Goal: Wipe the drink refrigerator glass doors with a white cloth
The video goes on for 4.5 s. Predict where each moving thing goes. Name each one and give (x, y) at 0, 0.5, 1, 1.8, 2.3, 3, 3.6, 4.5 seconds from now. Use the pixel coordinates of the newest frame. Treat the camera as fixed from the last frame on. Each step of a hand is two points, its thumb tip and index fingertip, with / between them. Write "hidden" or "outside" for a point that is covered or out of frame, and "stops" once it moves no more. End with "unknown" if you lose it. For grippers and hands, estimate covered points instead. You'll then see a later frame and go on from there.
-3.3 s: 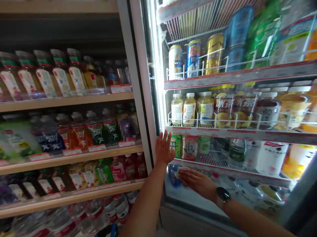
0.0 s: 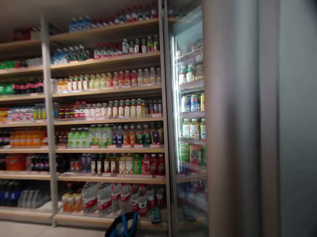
white cloth: hidden hidden outside (160, 213) (148, 141) (141, 157) (125, 169) (124, 181)
refrigerator glass door: hidden hidden (114, 141) (127, 117) (131, 111) (127, 112) (131, 114) (128, 115)

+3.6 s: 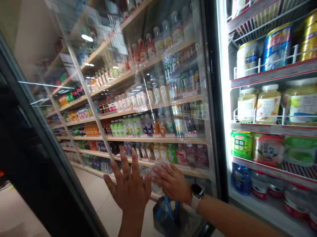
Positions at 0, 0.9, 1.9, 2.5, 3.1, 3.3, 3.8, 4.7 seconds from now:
white cloth: (156, 175) (158, 187) (174, 184) (186, 138) (194, 120) (197, 127) (203, 152) (216, 161)
refrigerator glass door: (141, 95) (141, 97) (138, 92) (152, 92) (168, 94) (173, 92) (176, 93) hidden
left hand: (148, 170)/(134, 154) (148, 177)/(129, 159) (150, 170)/(129, 156) (192, 152)/(186, 135) (193, 147)/(190, 132) stops
right hand: (162, 183)/(151, 177) (161, 195)/(150, 195) (178, 188)/(168, 189) (186, 150)/(179, 142) (196, 132)/(192, 121) (197, 137)/(194, 125) (202, 161)/(201, 149) (211, 167)/(220, 159)

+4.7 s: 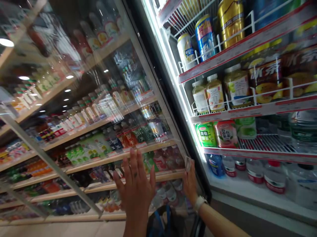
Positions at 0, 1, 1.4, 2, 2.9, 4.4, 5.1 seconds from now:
white cloth: (188, 164) (182, 151) (148, 130) (160, 147) outside outside (30, 196)
refrigerator glass door: hidden (80, 99) (69, 100) (26, 121) outside outside outside
right hand: (185, 172)/(191, 161) (180, 156)/(183, 144) (145, 143)/(145, 126) (154, 160)/(155, 144) outside outside (60, 208)/(3, 218)

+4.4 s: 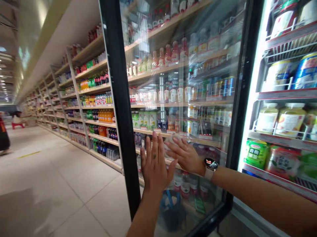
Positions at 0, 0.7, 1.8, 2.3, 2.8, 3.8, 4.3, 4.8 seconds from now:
white cloth: (173, 145) (182, 119) (175, 167) (176, 126) (178, 168) (203, 157) (215, 129) (209, 157)
refrigerator glass door: (178, 92) (188, 89) (187, 87) (188, 89) (190, 87) (193, 83) (197, 84) (193, 86)
left hand: (175, 158)/(160, 138) (173, 152)/(162, 135) stops
right hand: (174, 158)/(163, 152) (186, 131)/(176, 121) (179, 176)/(170, 174) (181, 137)/(169, 130) (186, 171)/(177, 170) (204, 164)/(197, 161) (212, 140)/(211, 129) (208, 164)/(205, 155)

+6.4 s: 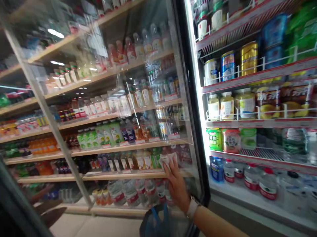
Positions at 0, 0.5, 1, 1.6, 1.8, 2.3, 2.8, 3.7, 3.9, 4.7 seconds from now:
white cloth: (168, 161) outside hidden hidden hidden outside (285, 103) (252, 128) (252, 135) (254, 109)
refrigerator glass door: hidden hidden hidden outside (302, 54) (276, 68) stops
right hand: (172, 180)/(164, 168) outside unknown

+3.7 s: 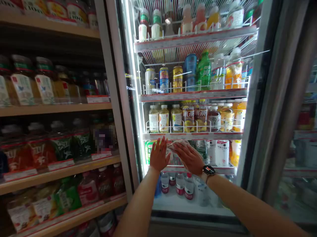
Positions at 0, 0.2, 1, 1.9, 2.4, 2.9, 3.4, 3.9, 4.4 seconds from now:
white cloth: (178, 145) (178, 151) (178, 128) (177, 140) (178, 167) (178, 150) (178, 165) (177, 146) (181, 169)
right hand: (183, 157)/(172, 150) (183, 162)/(172, 155) (177, 138)/(170, 129) (181, 149)/(171, 142) (184, 176)/(174, 173) (183, 159)/(173, 153) (185, 174)/(174, 171) (181, 156)/(171, 149) (188, 178)/(175, 174)

